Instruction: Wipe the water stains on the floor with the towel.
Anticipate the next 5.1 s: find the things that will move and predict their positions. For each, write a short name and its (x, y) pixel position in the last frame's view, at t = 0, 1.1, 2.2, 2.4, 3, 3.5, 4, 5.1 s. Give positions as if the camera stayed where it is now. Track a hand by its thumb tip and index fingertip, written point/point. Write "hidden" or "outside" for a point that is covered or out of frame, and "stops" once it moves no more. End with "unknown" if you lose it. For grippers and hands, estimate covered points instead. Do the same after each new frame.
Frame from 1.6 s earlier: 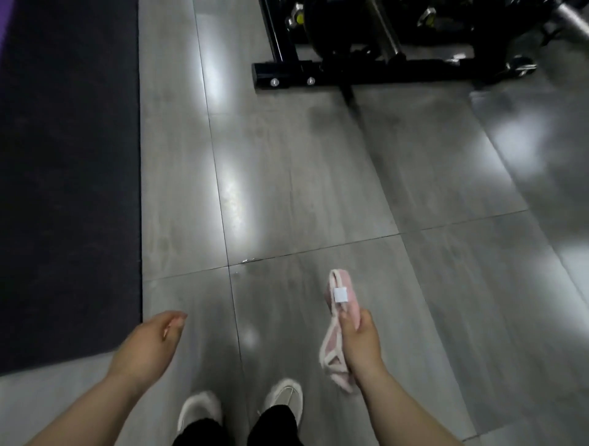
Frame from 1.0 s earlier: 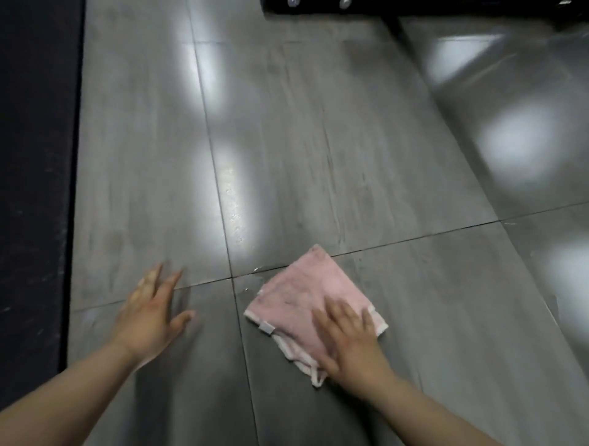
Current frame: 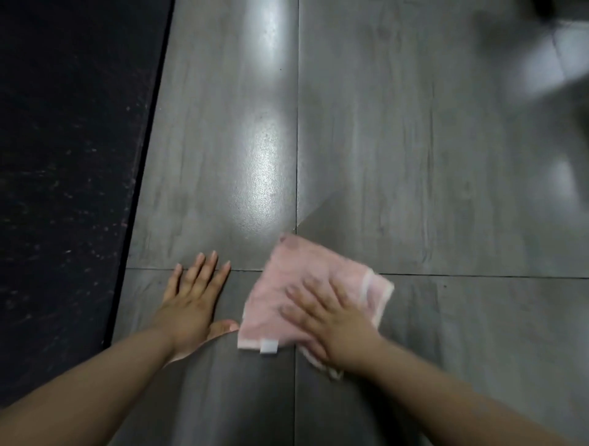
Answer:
pink towel with white trim: (311, 299) (385, 228) (458, 258) (384, 315) (369, 294) (404, 318) outside hidden
left hand: (242, 311)/(222, 284) (234, 315)/(226, 248) (275, 297)/(251, 235) (299, 304)/(279, 244) (298, 303)/(281, 243) (315, 334)/(295, 284) (457, 396)/(436, 373) unknown
right hand: (297, 335)/(279, 297) (349, 239)/(358, 206) (421, 260)/(424, 244) (349, 341)/(351, 293) (336, 321)/(339, 274) (375, 348)/(371, 305) outside unknown

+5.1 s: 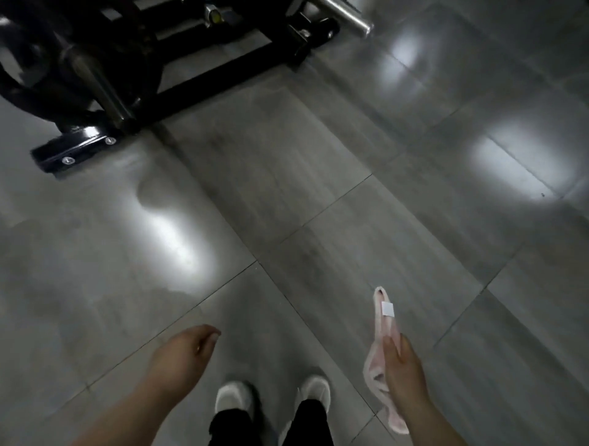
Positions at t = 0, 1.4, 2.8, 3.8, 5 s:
pink towel with white trim: (385, 357) (262, 271) (310, 236) (247, 261) (249, 259)
left hand: (216, 330)/(220, 328) (231, 280)/(217, 268) (222, 279)/(210, 272) (220, 274)/(209, 271) (206, 274)/(192, 267)
right hand: (389, 332)/(385, 326) (256, 286)/(250, 268) (296, 239)/(302, 227) (246, 276)/(239, 262) (247, 270)/(241, 260)

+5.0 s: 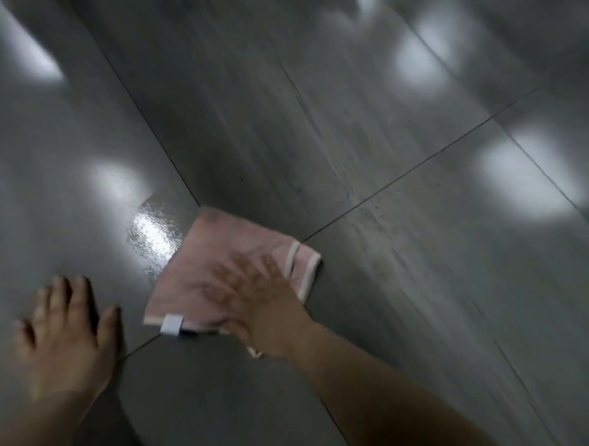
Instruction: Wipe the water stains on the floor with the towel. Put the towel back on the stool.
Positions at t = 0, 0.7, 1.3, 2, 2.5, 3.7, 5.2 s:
pink towel with white trim: (230, 274) (284, 164) (372, 264) (527, 391) (445, 312) (261, 262) hidden
left hand: (112, 303)/(81, 279) (100, 307)/(85, 286) (107, 300)/(78, 275) (296, 336)/(263, 308) (247, 336)/(200, 293) (168, 357)/(95, 283) unknown
right hand: (222, 304)/(210, 272) (254, 188)/(267, 153) (353, 290)/(353, 264) (490, 395)/(488, 358) (416, 329)/(414, 295) (261, 280)/(247, 269) unknown

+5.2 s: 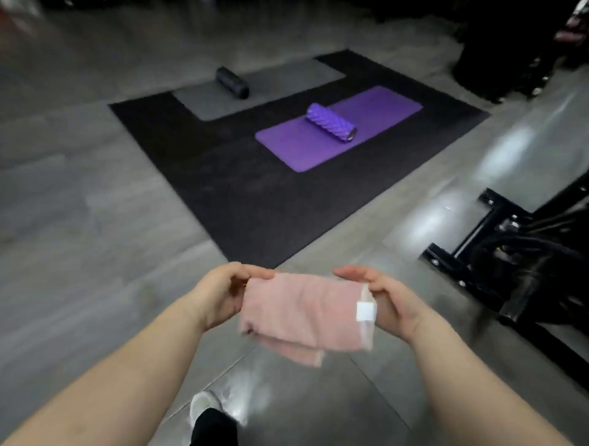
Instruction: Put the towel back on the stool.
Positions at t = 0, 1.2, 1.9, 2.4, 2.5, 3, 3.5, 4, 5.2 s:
pink towel with white trim: (308, 315) (172, 399) (149, 373) (143, 355) (155, 365) (161, 334) (162, 335) (98, 353) outside
left hand: (258, 280)/(275, 280) (154, 406)/(149, 404) (134, 368)/(146, 366) (134, 375)/(135, 365) (141, 382)/(142, 368) (138, 403)/(128, 391) (136, 403)/(127, 392) (91, 349)/(111, 351) outside
right hand: (358, 275)/(343, 269) (170, 378)/(171, 367) (153, 356)/(154, 366) (158, 348)/(152, 349) (171, 350)/(164, 350) (152, 349)/(141, 342) (161, 350)/(156, 351) (82, 344)/(92, 341) outside

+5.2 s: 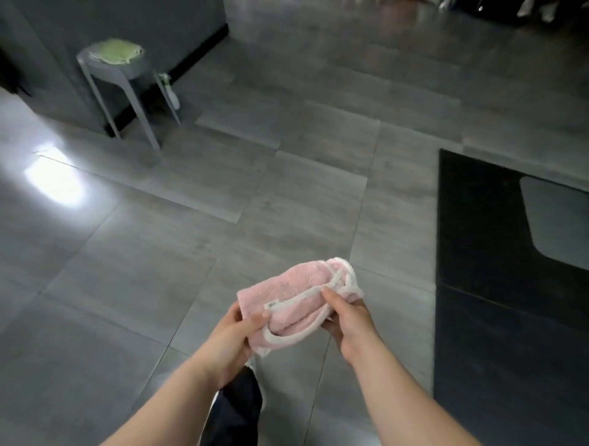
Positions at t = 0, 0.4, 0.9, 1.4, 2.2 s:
pink towel with white trim: (296, 305) (260, 143) (230, 71) (161, 55) (115, 50)
left hand: (272, 316)/(275, 299) (238, 141)/(241, 140) (213, 68)/(209, 75) (146, 56)/(130, 57) (112, 51)/(102, 51)
right hand: (317, 291)/(318, 285) (284, 136)/(283, 136) (244, 66)/(241, 59) (169, 46)/(167, 48) (122, 52)/(111, 46)

